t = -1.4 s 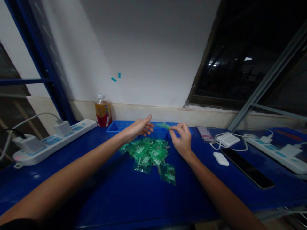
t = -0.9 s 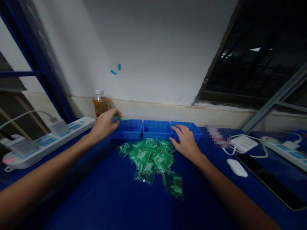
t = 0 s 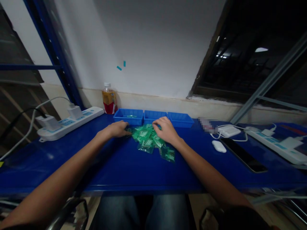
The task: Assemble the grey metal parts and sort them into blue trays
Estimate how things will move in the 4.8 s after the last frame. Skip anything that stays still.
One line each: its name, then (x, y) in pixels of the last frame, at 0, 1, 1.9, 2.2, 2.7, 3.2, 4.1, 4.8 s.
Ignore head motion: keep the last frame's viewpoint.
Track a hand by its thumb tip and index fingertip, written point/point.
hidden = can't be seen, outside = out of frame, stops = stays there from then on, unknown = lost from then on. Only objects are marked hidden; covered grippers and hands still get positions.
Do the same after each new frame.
right hand: (154, 125)/(152, 126) (154, 123)/(153, 124) (158, 124)/(158, 122) (159, 120)/(159, 122) (156, 125)/(159, 118) (160, 123)/(158, 122) (159, 124)/(157, 124) (160, 118)/(158, 124)

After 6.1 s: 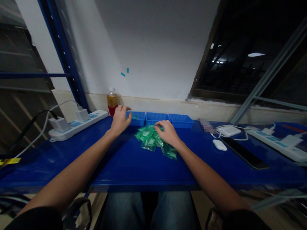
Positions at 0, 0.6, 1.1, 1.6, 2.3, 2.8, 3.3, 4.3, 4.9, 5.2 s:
small green plastic parts bag: hidden (146, 127) (151, 123) (151, 125) (159, 119) (155, 120) (156, 120) (155, 123) (149, 121) (134, 115)
left hand: (133, 115)/(133, 111) (143, 127)/(142, 126) (146, 125)/(146, 125) (145, 122)/(148, 120) (150, 129)/(155, 131) unknown
right hand: (156, 128)/(155, 128) (153, 129)/(153, 128) (156, 124)/(157, 128) (160, 126)/(157, 127) (160, 122)/(161, 117) (161, 123)/(161, 117) (163, 122)/(162, 117) (157, 122)/(158, 125) (158, 126)/(154, 124) (157, 126)/(155, 126)

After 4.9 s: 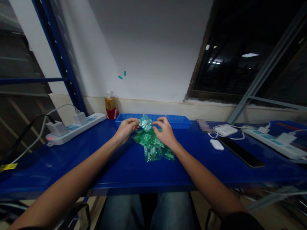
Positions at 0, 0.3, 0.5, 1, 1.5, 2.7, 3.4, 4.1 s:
small green plastic parts bag: (146, 123) (132, 117) (134, 120) hidden hidden hidden hidden hidden
small green plastic parts bag: hidden hidden hidden (140, 131) (147, 126) (147, 128) (148, 125) (142, 119)
left hand: (140, 122)/(138, 122) (128, 116)/(126, 115) (130, 118)/(127, 115) (136, 129)/(137, 128) (144, 124)/(143, 122) (141, 125)/(143, 124) (142, 127)/(143, 125) (139, 121)/(138, 121)

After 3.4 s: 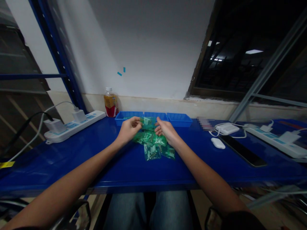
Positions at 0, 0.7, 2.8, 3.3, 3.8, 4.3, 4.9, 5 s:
small green plastic parts bag: (148, 123) (142, 117) (152, 124) (152, 123) (151, 118) (156, 121) (152, 125) (151, 124)
left hand: (142, 125)/(143, 123) (139, 119)/(137, 119) (147, 123)/(147, 117) (146, 122)/(147, 116) (145, 119)/(144, 117) (147, 120)/(149, 118) (146, 125)/(145, 127) (145, 124)/(144, 126)

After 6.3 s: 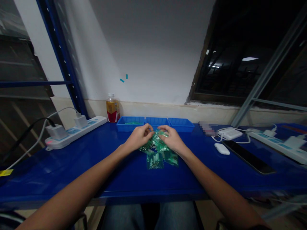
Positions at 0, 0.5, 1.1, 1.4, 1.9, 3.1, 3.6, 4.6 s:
small green plastic parts bag: (156, 137) (149, 125) (133, 120) (130, 121) (128, 119) hidden hidden hidden
small green plastic parts bag: hidden hidden hidden hidden hidden (151, 132) (159, 130) (148, 126)
left hand: (154, 132)/(153, 133) (146, 124)/(143, 123) (131, 118)/(130, 115) (132, 120)/(131, 118) (124, 121)/(126, 118) (151, 126)/(150, 130) (157, 136)/(158, 134) (146, 126)/(146, 123)
right hand: (159, 136)/(158, 129) (162, 132)/(157, 132) (157, 139)/(158, 136) (158, 137)/(161, 134) (165, 136)/(166, 134) (158, 132)/(157, 135) (162, 128)/(163, 129) (162, 131)/(161, 133)

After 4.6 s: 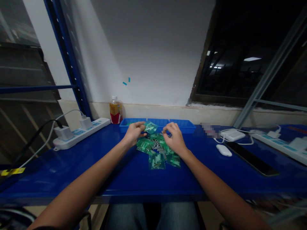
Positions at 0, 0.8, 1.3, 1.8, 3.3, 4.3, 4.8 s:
small green plastic parts bag: (150, 128) (158, 130) (141, 121) (139, 125) hidden hidden hidden
left hand: (148, 127)/(148, 124) (151, 129)/(154, 131) (138, 122)/(137, 123) unknown
right hand: (164, 133)/(163, 134) (163, 131)/(163, 132) (168, 133)/(166, 135) (172, 132)/(170, 132) (163, 129)/(165, 131) (158, 132)/(161, 133) (163, 129)/(164, 131)

